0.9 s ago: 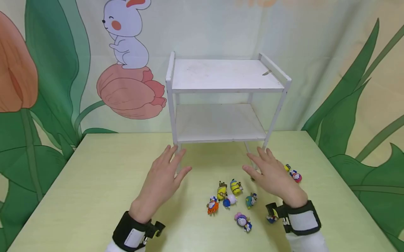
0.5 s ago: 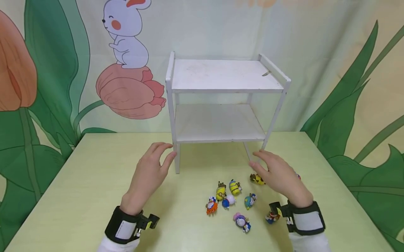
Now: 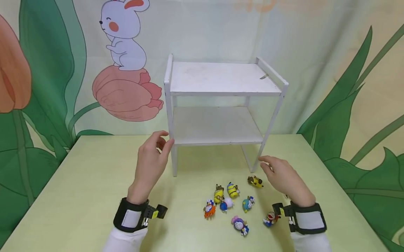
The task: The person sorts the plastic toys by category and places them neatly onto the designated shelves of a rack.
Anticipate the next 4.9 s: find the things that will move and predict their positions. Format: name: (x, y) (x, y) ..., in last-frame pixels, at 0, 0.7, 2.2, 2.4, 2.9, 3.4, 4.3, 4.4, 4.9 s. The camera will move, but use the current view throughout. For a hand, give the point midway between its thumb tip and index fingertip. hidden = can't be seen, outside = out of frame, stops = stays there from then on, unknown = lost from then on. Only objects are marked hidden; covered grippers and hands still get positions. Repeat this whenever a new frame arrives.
caveman minion toy with dark goggles: (255, 182) (255, 182) (253, 181) (254, 180) (257, 176) (259, 167) (229, 137) (226, 134) (202, 125)
left hand: (171, 137) (174, 129) stops
right hand: (249, 157) (253, 164) (246, 178) (247, 177) (248, 170) (249, 161) (222, 133) (219, 130) (198, 122)

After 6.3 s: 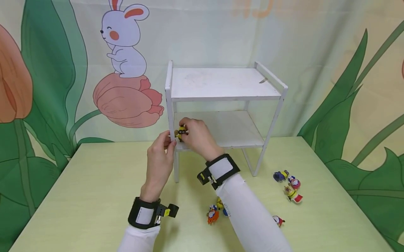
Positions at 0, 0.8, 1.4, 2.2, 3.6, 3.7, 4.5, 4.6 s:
right hand: (179, 130) (179, 131) (189, 132) (214, 152) (214, 182) (215, 182) (212, 190) (212, 191)

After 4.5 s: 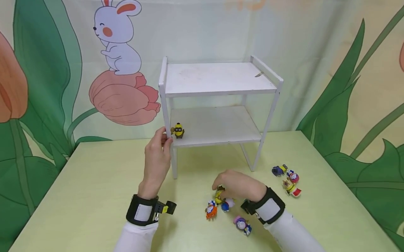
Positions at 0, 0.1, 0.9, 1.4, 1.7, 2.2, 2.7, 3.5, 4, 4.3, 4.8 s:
tall minion toy with hair tuft: (219, 196) (219, 196) (218, 194) (220, 187) (221, 178) (218, 162) (216, 144) (216, 138) (211, 135) (209, 133) (201, 132)
right hand: (210, 186) (210, 187) (212, 191) (212, 184) (212, 177) (209, 162) (207, 146) (208, 138) (203, 134) (202, 132) (195, 130)

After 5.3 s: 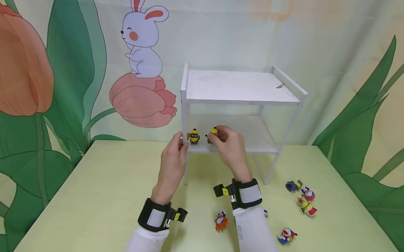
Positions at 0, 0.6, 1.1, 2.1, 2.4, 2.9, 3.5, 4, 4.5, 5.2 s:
minion toy in blue overalls: (247, 202) (247, 202) (247, 202) (247, 202) (247, 202) (247, 202) (247, 202) (247, 202) (247, 199) (249, 189)
right hand: (205, 132) (205, 131) (206, 131) (209, 130) (227, 127) (237, 130) (234, 160) (236, 190) (237, 192) (237, 183)

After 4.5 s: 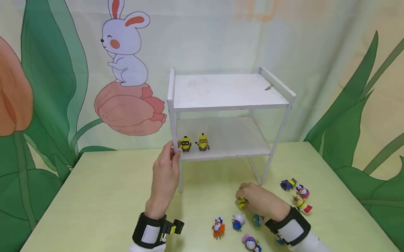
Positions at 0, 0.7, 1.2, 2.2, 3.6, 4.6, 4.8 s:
minion toy in blue overalls: (242, 202) (244, 192) (243, 171) (227, 135) (219, 141) stops
right hand: (232, 195) (232, 186) (229, 168) (219, 131) (212, 134) stops

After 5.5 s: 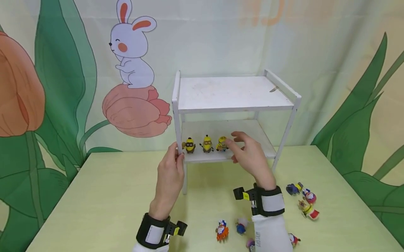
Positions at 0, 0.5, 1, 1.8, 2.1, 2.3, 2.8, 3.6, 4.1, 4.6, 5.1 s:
king minion toy with red cape: (309, 210) (309, 210) (309, 210) (309, 210) (309, 210) (309, 210) (305, 209) (302, 199) (303, 192) (305, 187) (297, 178)
right hand: (221, 136) (236, 147) (264, 160) (291, 177) (288, 187) (287, 192) (279, 195) (286, 189) (286, 183) (286, 178) (281, 169)

